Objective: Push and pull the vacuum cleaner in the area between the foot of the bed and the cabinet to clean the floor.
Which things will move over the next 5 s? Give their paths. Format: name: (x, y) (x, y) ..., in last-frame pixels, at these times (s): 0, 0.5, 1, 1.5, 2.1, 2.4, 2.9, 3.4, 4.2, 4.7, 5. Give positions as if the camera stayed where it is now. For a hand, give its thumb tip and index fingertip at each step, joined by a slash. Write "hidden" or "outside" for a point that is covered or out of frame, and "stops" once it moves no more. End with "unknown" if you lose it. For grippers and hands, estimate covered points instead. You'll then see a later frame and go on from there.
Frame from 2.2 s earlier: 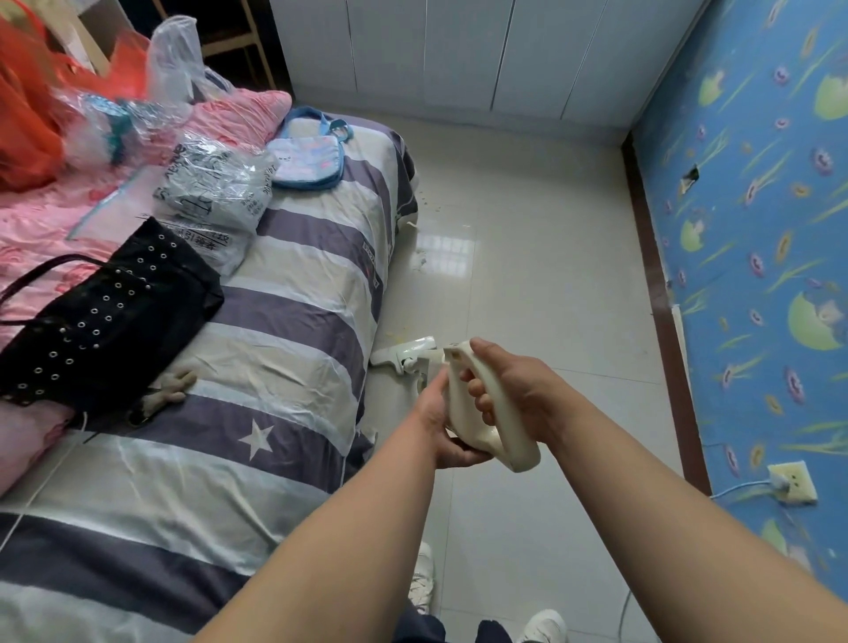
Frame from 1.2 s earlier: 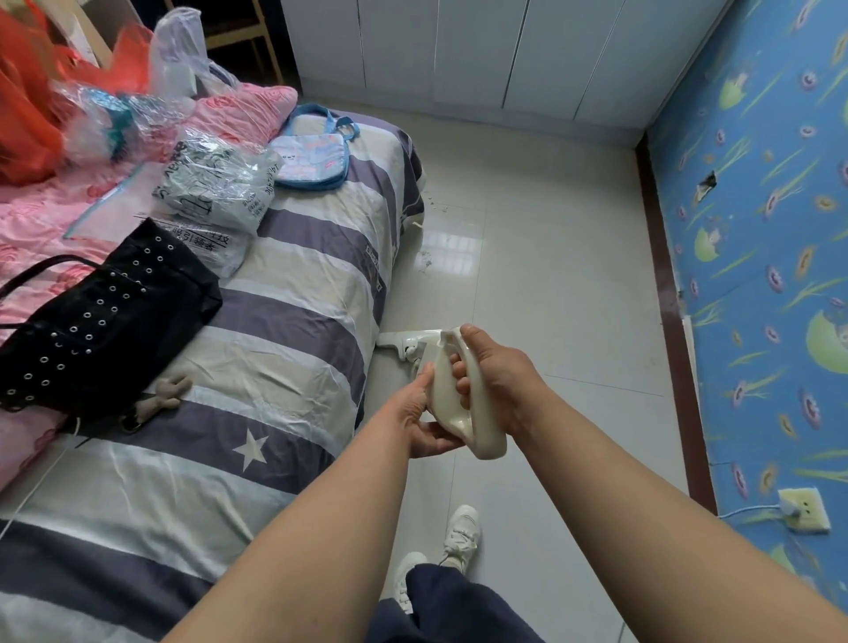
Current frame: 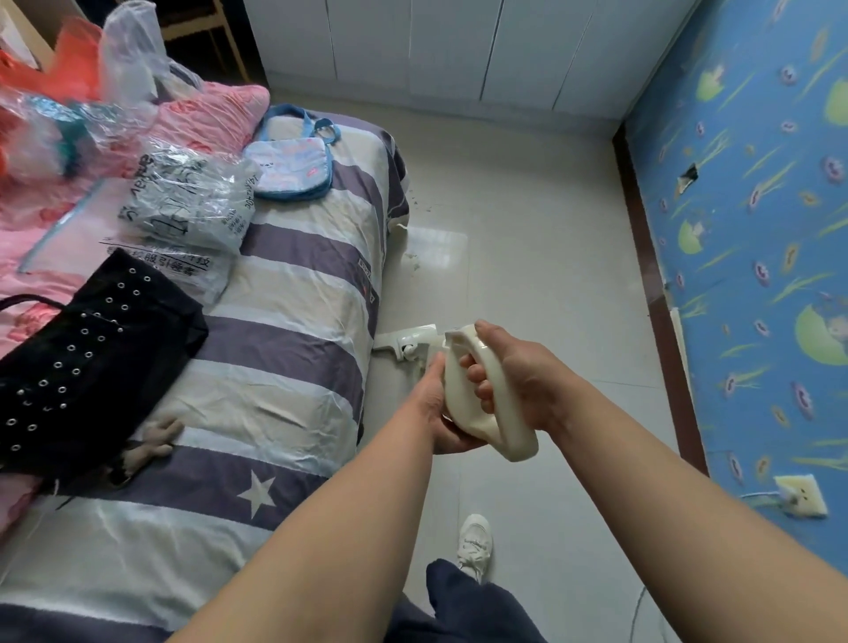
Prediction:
cream stick vacuum cleaner: (460, 391) (438, 452) (454, 539) (436, 568) (418, 449) (411, 392) (403, 333) (424, 290) (471, 236) (466, 213) (458, 189)
left hand: (455, 348)/(472, 381) (456, 414)/(450, 445) (469, 488)/(462, 537) (463, 521)/(441, 554) (430, 417)/(443, 438) (425, 365)/(437, 396) (413, 310)/(424, 346) (432, 271)/(442, 303) (470, 216)/(488, 243) (464, 199)/(483, 219) (457, 179)/(475, 197)
right hand: (472, 322)/(463, 364) (457, 379)/(443, 428) (472, 464)/(461, 527) (449, 485)/(435, 537) (442, 382)/(425, 418) (435, 326)/(418, 359) (428, 270)/(410, 298) (445, 231)/(430, 257) (485, 180)/(478, 204) (479, 160)/(473, 183) (471, 137)/(462, 159)

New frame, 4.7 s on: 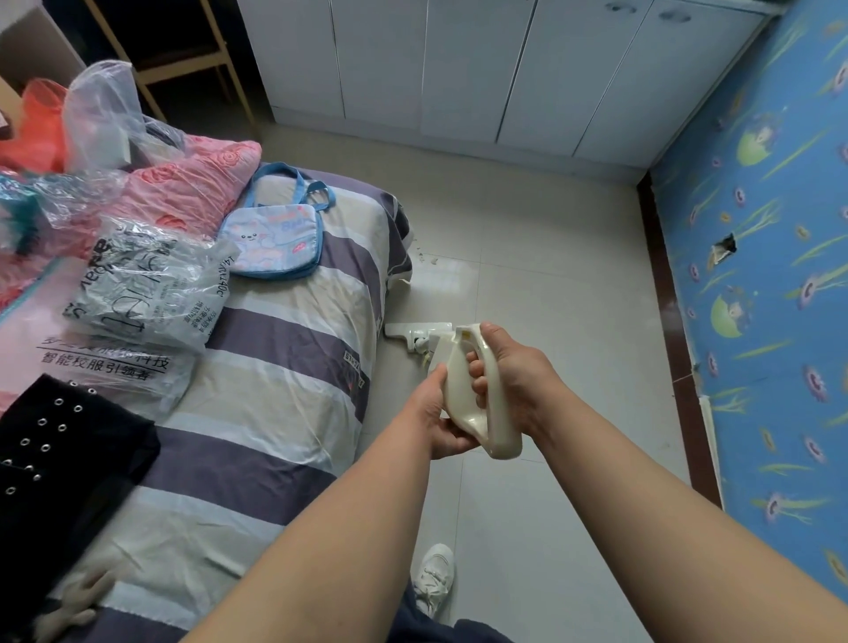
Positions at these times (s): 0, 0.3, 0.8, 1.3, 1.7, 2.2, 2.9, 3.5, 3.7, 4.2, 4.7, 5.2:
cream stick vacuum cleaner: (458, 388) (450, 352) (435, 314) (436, 293) (458, 267) (490, 244) (508, 222) (497, 182) (494, 172) (499, 167) (540, 158) (572, 153)
left hand: (458, 358)/(481, 390) (451, 328)/(472, 356) (430, 294)/(456, 324) (438, 274)/(455, 306) (459, 250)/(478, 278) (486, 228)/(503, 259) (499, 209)/(524, 228) (499, 174)/(514, 193) (510, 160)/(515, 183) (513, 156)/(519, 180) (549, 148)/(553, 164) (570, 148)/(584, 161)
right hand: (478, 324)/(468, 360) (470, 290)/(456, 322) (454, 254)/(440, 283) (458, 234)/(443, 260) (480, 211)/(467, 236) (507, 189)/(499, 213) (519, 170)/(514, 194) (506, 132)/(500, 156) (502, 126)/(495, 150) (503, 121)/(500, 145) (535, 117)/(538, 139) (569, 109)/(573, 131)

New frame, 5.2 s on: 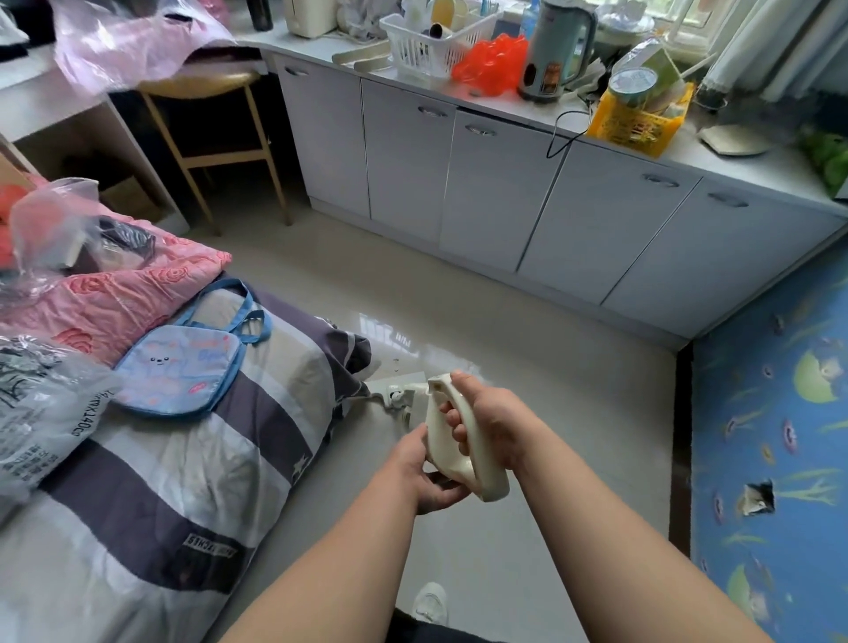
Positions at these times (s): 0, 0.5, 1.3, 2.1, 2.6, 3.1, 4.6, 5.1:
cream stick vacuum cleaner: (441, 434) (438, 398) (457, 346) (526, 315) (505, 294) (478, 268) (466, 223) (466, 226)
left hand: (449, 419)/(463, 442) (455, 384)/(459, 406) (457, 335)/(474, 349) (528, 304)/(535, 313) (503, 286)/(515, 295) (478, 260)/(492, 271) (448, 221)/(472, 235) (452, 217)/(474, 234)
right hand: (449, 374)/(441, 411) (443, 345)/(438, 378) (455, 295)/(458, 323) (513, 275)/(523, 301) (493, 255)/(502, 281) (467, 226)/(477, 251) (451, 185)/(463, 200) (450, 191)/(463, 204)

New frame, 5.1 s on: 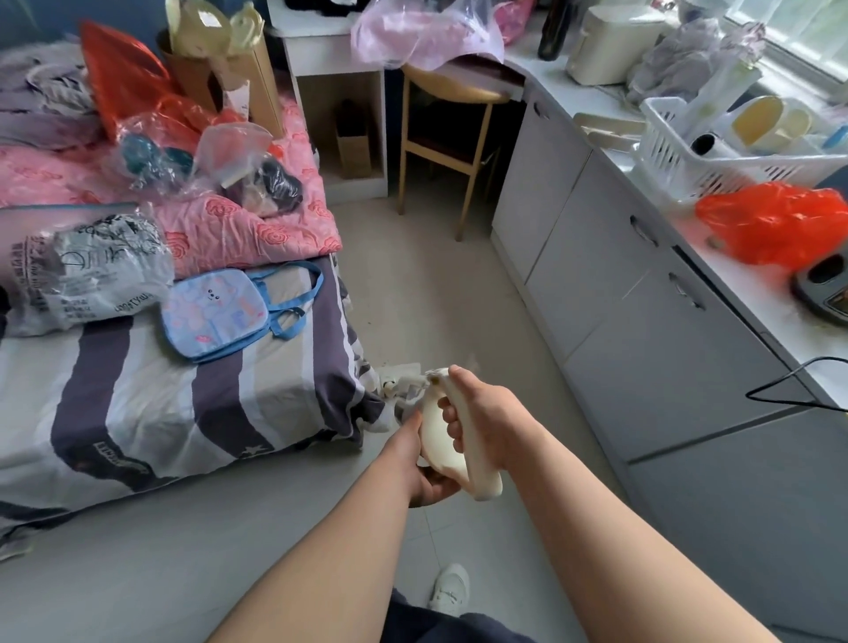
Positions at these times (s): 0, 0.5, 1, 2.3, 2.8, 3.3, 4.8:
cream stick vacuum cleaner: (436, 428) (396, 424) (404, 374) (398, 314) (378, 294) (382, 282) (374, 284)
left hand: (442, 399)/(456, 440) (395, 402)/(416, 435) (402, 360)/(422, 390) (389, 301)/(414, 328) (376, 288)/(397, 312) (375, 269)/(401, 292) (371, 277)/(393, 299)
right hand: (447, 373)/(443, 405) (402, 369)/(397, 401) (407, 324)/(405, 350) (399, 266)/(401, 279) (379, 248)/(382, 262) (385, 230)/(387, 250) (376, 237)/(378, 253)

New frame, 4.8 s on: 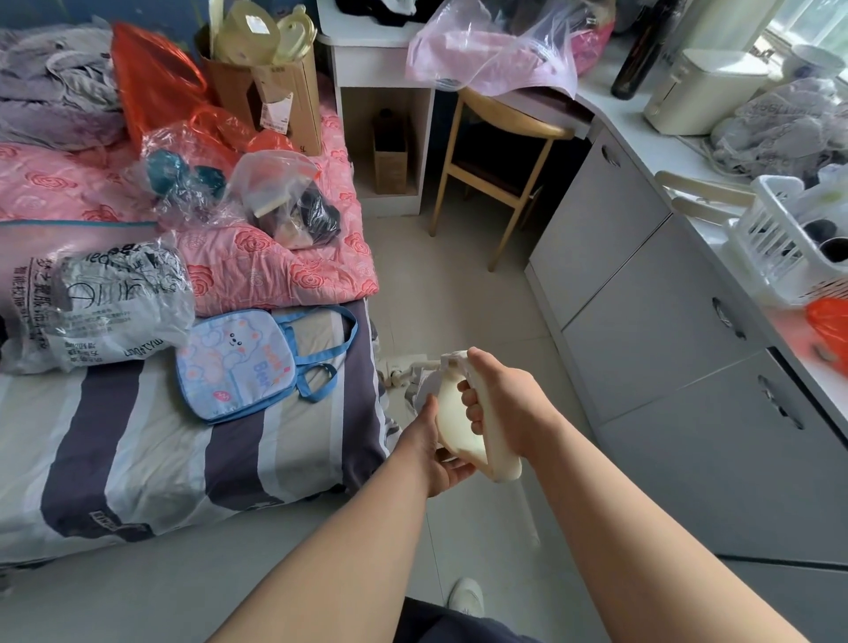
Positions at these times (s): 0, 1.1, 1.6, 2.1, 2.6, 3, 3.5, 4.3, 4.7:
cream stick vacuum cleaner: (450, 412) (451, 374) (473, 342) (487, 331) (500, 358) (502, 394) (504, 463) (605, 535) (631, 545)
left hand: (443, 393)/(466, 420) (446, 362)/(461, 383) (462, 335)/(481, 355) (473, 326)/(493, 345) (484, 345)/(507, 364) (489, 380)/(509, 403) (488, 443)/(512, 466) (582, 504)/(619, 538) (603, 508)/(639, 549)
right hand: (465, 363)/(465, 384) (463, 326)/(463, 351) (483, 296)/(487, 314) (493, 286)/(499, 305) (503, 312)/(507, 337) (513, 340)/(513, 369) (515, 413)/(512, 447) (622, 484)/(624, 521) (648, 494)/(658, 530)

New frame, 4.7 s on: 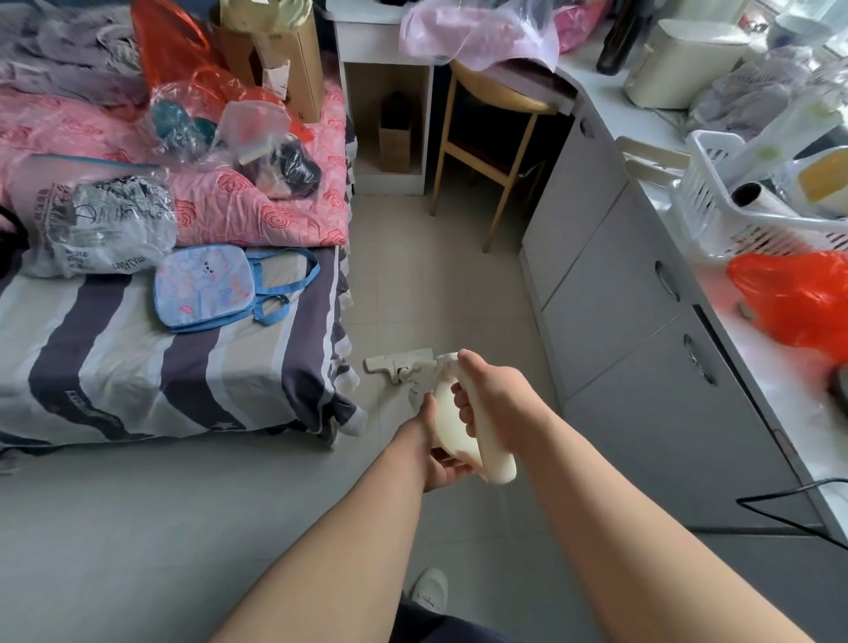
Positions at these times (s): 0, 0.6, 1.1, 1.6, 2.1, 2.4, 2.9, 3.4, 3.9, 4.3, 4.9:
cream stick vacuum cleaner: (447, 414) (421, 318) (398, 263) (391, 258) (417, 298) (442, 342) (465, 423) (470, 465) (464, 456) (441, 401) (456, 398)
left hand: (440, 390)/(465, 428) (418, 303)/(442, 333) (399, 258)/(417, 279) (391, 256)/(411, 274) (413, 287)/(438, 312) (435, 324)/(460, 355) (454, 395)/(482, 431) (455, 435)/(492, 469) (451, 429)/(485, 458) (434, 382)/(457, 407) (440, 375)/(472, 401)
right hand: (459, 363)/(457, 390) (430, 269)/(428, 291) (404, 213)/(401, 238) (395, 209)/(393, 235) (424, 247)/(422, 275) (452, 288)/(449, 317) (477, 362)/(473, 396) (475, 405)/(473, 447) (472, 398)/(468, 437) (450, 344)/(446, 376) (457, 341)/(456, 380)

